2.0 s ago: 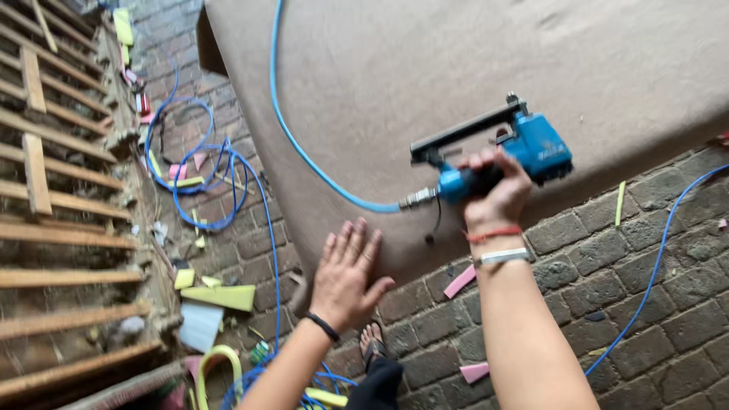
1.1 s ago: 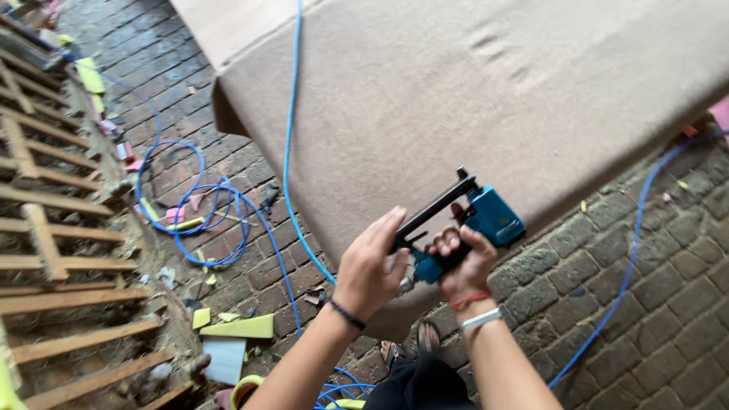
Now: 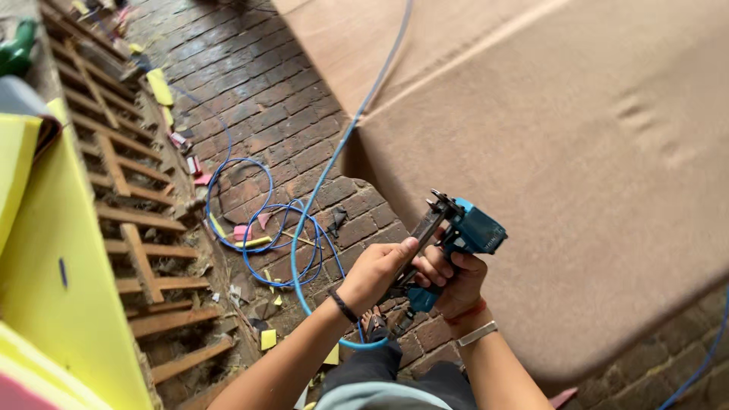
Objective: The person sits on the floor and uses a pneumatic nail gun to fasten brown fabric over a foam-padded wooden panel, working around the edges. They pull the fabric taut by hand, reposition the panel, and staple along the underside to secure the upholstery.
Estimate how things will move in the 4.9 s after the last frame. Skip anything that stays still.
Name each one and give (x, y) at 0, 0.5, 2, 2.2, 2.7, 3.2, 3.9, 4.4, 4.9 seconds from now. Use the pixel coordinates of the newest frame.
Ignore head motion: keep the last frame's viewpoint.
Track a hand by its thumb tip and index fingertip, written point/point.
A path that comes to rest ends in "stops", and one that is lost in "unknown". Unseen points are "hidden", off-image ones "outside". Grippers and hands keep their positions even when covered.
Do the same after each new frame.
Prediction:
blue pneumatic staple gun: (451, 245) (343, 147) outside outside outside outside outside outside outside
light blue air hose: (313, 199) (253, 161) outside outside outside outside outside outside outside
left hand: (410, 238)/(426, 268) (313, 145)/(333, 174) outside outside outside outside outside outside outside
right hand: (457, 250)/(437, 233) (356, 149)/(336, 139) outside outside outside outside outside outside outside

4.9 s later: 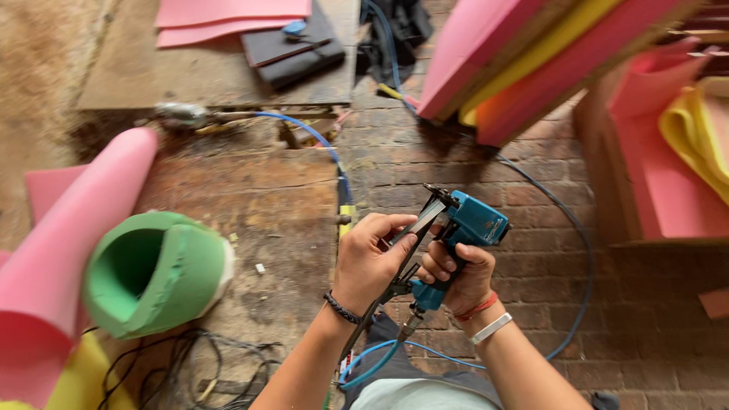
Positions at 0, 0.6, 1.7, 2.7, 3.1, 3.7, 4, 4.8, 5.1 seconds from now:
blue pneumatic staple gun: (450, 241) outside outside outside hidden hidden hidden outside outside
light blue air hose: (367, 367) outside outside outside outside outside outside outside outside
left hand: (412, 237)/(411, 219) outside outside outside outside outside outside outside outside
right hand: (463, 247)/(436, 232) outside outside unknown

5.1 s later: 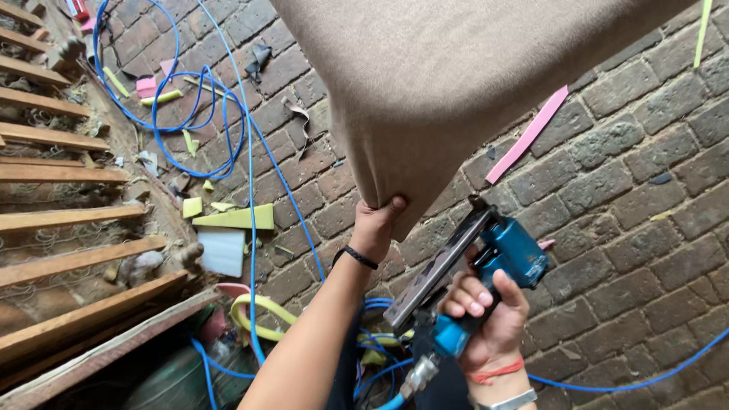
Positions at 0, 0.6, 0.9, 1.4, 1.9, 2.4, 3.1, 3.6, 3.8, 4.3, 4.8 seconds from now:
blue pneumatic staple gun: (473, 279) (398, 208) (394, 174) (398, 151) (463, 200) (439, 178) (430, 142) (412, 150) (412, 134) (484, 182) (455, 157)
brown upholstery fabric: (456, 63) outside outside outside outside outside outside outside outside outside outside
light blue air hose: (253, 307) (218, 207) (253, 204) (252, 203) (291, 211) (298, 214) (280, 210) (270, 199) (270, 198) (301, 212) (331, 209)
left hand: (402, 199)/(399, 183) (423, 87)/(424, 68) (446, 12)/outside (443, 9)/outside (450, 112)/(456, 78) (443, 49)/(438, 31) outside outside outside (475, 72)/(471, 48) (446, 25)/(441, 30)
right hand: (504, 273)/(474, 253) (423, 200)/(419, 218) (421, 172)/(413, 194) (426, 147)/(417, 163) (495, 197)/(469, 188) (472, 168)/(459, 181) (457, 138)/(453, 161) (441, 145)/(436, 168) (434, 130)/(427, 146) (510, 183)/(500, 206) (489, 146)/(475, 153)

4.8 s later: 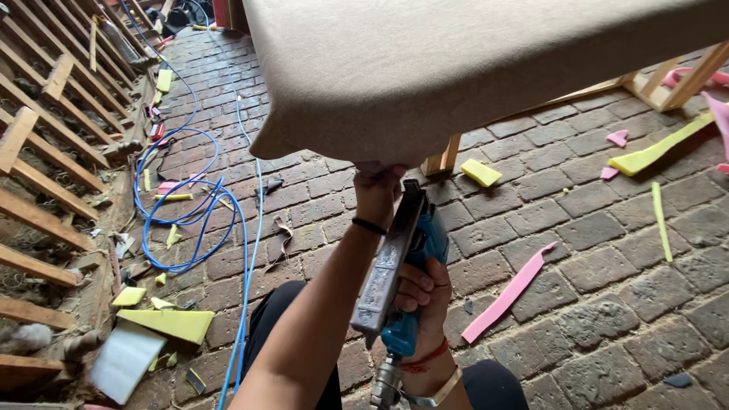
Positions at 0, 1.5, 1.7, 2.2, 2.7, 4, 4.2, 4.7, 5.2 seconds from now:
blue pneumatic staple gun: (399, 262) (423, 200) (416, 200) (416, 243) (462, 257) (471, 310) (469, 324) (439, 309) (432, 318)
brown upholstery fabric: (433, 57) (410, 67) (408, 68) (448, 6) stops
light blue air hose: (251, 285) (386, 355) (378, 361) (377, 388) (254, 305) hidden hidden (154, 176) (178, 266)
left hand: (406, 164)/(402, 166) (408, 121)/(409, 132) (413, 114)/(411, 118) (399, 189)/(407, 186) (459, 109)/(462, 36) (484, 127)/(539, 103) (448, 147)/(491, 145) (426, 109)/(483, 87) (328, 150)/(382, 147)
right hand: (435, 259)/(418, 260) (449, 200)/(444, 216) (441, 198)/(437, 224) (451, 241)/(430, 239) (500, 261)/(474, 235) (498, 326)/(479, 284) (492, 346)/(476, 300) (439, 331)/(425, 287) (392, 344)/(386, 302)

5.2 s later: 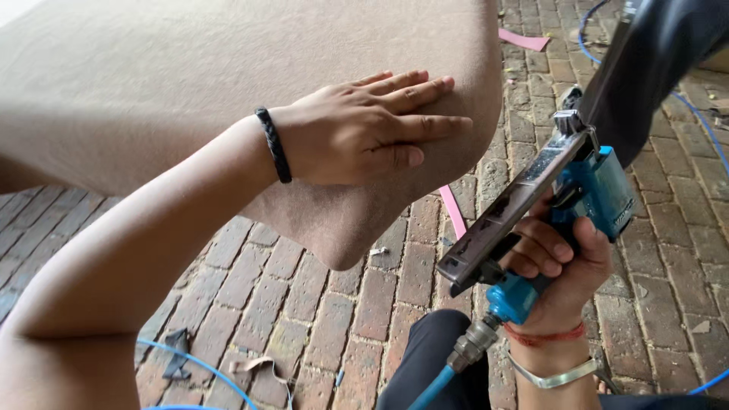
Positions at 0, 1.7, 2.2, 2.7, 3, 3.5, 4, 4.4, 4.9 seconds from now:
blue pneumatic staple gun: (547, 211) hidden (243, 11) (243, 11) (243, 11) (243, 11) (243, 11) (243, 11) (275, 10)
brown upholstery fabric: (262, 85) (262, 85) (262, 85) (262, 85) (255, 55) (252, 65) (267, 64) (279, 32) (240, 41)
light blue air hose: (431, 391) hidden (27, 337) outside outside outside outside outside (9, 171)
left hand: (422, 160)/(460, 122) (397, 129)/(417, 73) (379, 126)/(426, 88) (88, 71)/(121, 48) (349, 145)/(384, 89) (401, 203)/(465, 165) (402, 210)/(387, 189) (420, 179)/(430, 178) (436, 168)/(430, 145)

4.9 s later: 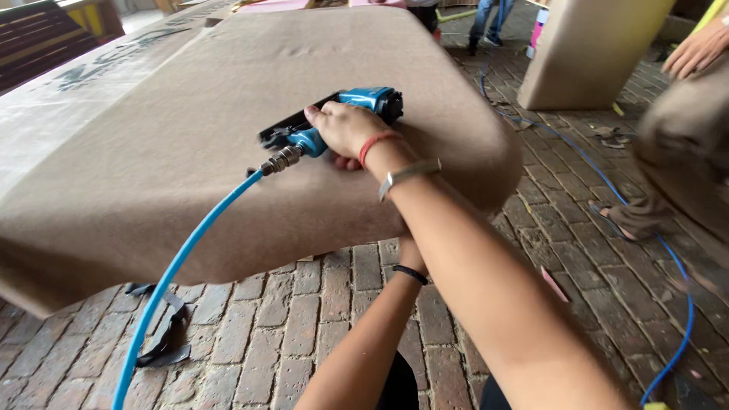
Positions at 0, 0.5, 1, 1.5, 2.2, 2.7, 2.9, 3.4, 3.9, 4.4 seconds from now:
blue pneumatic staple gun: (333, 120) (540, 258) (431, 277) (435, 289) (480, 301) (466, 302) (471, 296) (451, 288) (440, 279) (444, 287)
brown upholstery fabric: (262, 142) (284, 153) (271, 156) (278, 156) (281, 175) (293, 178) (295, 172) (279, 168) stops
light blue air hose: (177, 262) outside outside outside (295, 408) outside outside outside outside outside
left hand: (447, 209)/(436, 194) (420, 189)/(414, 190) (399, 187)/(394, 184) (405, 208)/(399, 198) (397, 222)/(378, 221) (388, 225)/(381, 232) (407, 223)/(401, 224) (410, 215)/(407, 216) (404, 188)/(380, 172) (409, 209)/(403, 202)
right hand: (310, 112)/(318, 126) (565, 252)/(535, 251) (451, 276)/(453, 293) (458, 276)/(460, 305) (498, 291)/(488, 296) (483, 290)/(489, 309) (487, 284)/(490, 300) (469, 277)/(481, 304) (456, 268)/(467, 294) (463, 274)/(471, 298)

